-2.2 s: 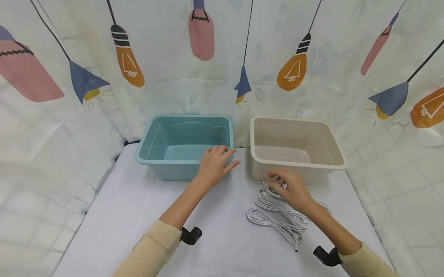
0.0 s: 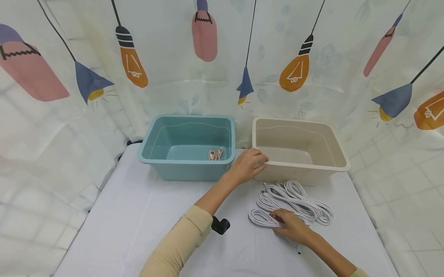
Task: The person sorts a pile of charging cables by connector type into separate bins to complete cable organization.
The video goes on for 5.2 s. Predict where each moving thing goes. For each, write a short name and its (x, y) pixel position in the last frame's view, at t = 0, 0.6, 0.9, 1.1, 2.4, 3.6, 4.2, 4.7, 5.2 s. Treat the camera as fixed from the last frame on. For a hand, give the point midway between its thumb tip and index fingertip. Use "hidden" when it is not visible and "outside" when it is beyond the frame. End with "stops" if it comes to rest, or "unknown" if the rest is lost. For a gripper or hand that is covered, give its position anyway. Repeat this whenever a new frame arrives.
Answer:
coiled white charging cable: (277, 224) (284, 221) (289, 218) (291, 216) (314, 182) (309, 142) (308, 133) (308, 128) (289, 157)
right hand: (266, 225) (272, 222) (277, 218) (280, 216) (305, 182) (299, 141) (298, 132) (300, 126) (300, 125)

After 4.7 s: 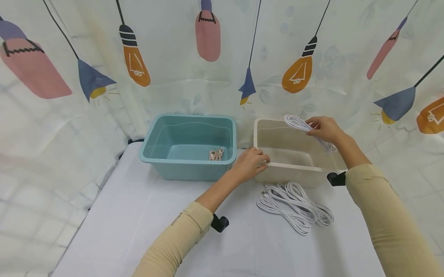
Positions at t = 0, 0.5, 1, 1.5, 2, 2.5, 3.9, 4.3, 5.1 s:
coiled white charging cable: (310, 130) (290, 158) stops
right hand: (302, 128) (302, 127) (304, 133) (304, 147) (299, 166) (292, 184) (283, 205) stops

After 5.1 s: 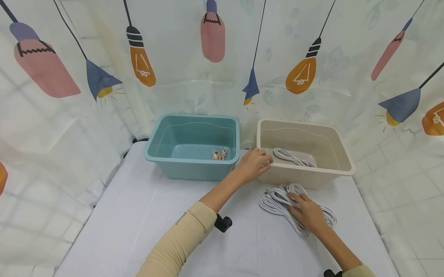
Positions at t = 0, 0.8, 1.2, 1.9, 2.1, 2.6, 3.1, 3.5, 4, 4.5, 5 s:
coiled white charging cable: (299, 205) (303, 203) (308, 202) (318, 192) (323, 186) (329, 170) (328, 156) (325, 145) (322, 138) (323, 133) (302, 158)
right hand: (284, 203) (289, 201) (294, 200) (309, 191) (314, 185) (320, 167) (319, 152) (316, 142) (313, 134) (315, 129) (316, 130)

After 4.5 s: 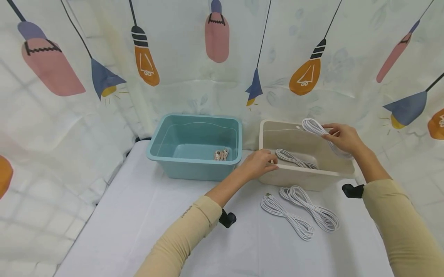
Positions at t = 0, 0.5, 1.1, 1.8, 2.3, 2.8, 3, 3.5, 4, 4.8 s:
coiled white charging cable: (327, 135) (305, 160) stops
coiled white charging cable: (287, 215) (287, 215) (287, 215) (287, 215) (287, 215) (287, 215) (287, 215) (288, 216) (290, 215) (299, 210)
right hand: (319, 130) (319, 132) (320, 148) (315, 171) (304, 189) (288, 204) (284, 209) (279, 216) (281, 216) (291, 212)

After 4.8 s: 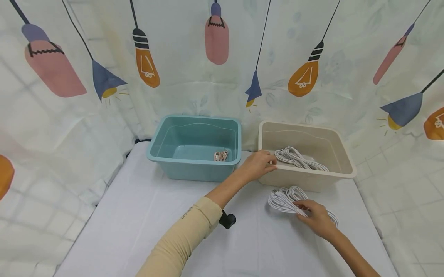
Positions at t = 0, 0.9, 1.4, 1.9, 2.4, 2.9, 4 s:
coiled white charging cable: (298, 210) (309, 202) (317, 191) (323, 173) (323, 158) (319, 145) (312, 132)
right hand: (290, 212) (303, 204) (314, 194) (320, 177) (318, 160) (315, 145) (307, 131)

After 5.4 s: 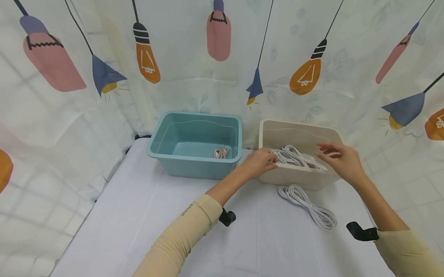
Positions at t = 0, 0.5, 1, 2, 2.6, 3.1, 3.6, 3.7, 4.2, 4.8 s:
coiled white charging cable: (311, 206) (311, 206) (311, 206) (311, 205) (311, 205) (313, 204) (316, 203) (317, 203) (322, 201) (331, 193)
right hand: (314, 149) (309, 171) (305, 186) (302, 204) (303, 204) (303, 203) (306, 202) (307, 201) (312, 200) (322, 192)

